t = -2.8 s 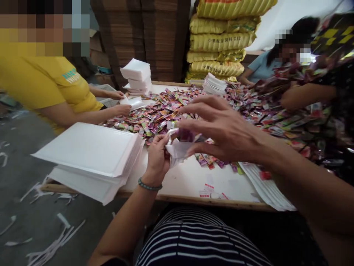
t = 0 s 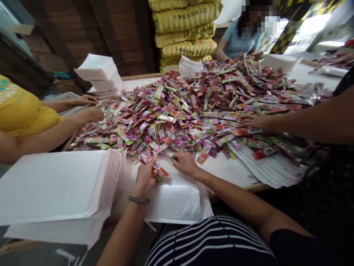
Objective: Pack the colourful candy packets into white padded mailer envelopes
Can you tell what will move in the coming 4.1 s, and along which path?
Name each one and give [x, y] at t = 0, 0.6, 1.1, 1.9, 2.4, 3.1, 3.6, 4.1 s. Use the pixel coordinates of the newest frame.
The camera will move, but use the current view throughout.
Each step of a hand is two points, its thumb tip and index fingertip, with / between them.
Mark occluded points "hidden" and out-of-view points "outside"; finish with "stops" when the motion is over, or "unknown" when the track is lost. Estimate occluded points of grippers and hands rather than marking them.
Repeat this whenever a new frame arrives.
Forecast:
white padded mailer envelope: [177, 199] [177, 199] [177, 199] [177, 199] [171, 196] [159, 191] [160, 188] [179, 165]
bunch of colourful candy packets: [158, 171] [164, 168] [168, 163] [172, 153] [219, 172] [195, 183] [186, 172] [172, 152]
left hand: [161, 154]/[155, 160] [164, 156]/[162, 156] [169, 154]/[167, 154] [158, 141]/[172, 141] [211, 204]/[210, 198] [189, 197]/[195, 188] [188, 186]/[195, 178] [171, 156]/[166, 135]
right hand: [174, 161]/[172, 162] [196, 149]/[193, 146] [188, 139]/[189, 137] [166, 159]/[164, 148] [216, 180]/[212, 168] [199, 189]/[192, 184] [191, 181]/[188, 181] [178, 150]/[169, 156]

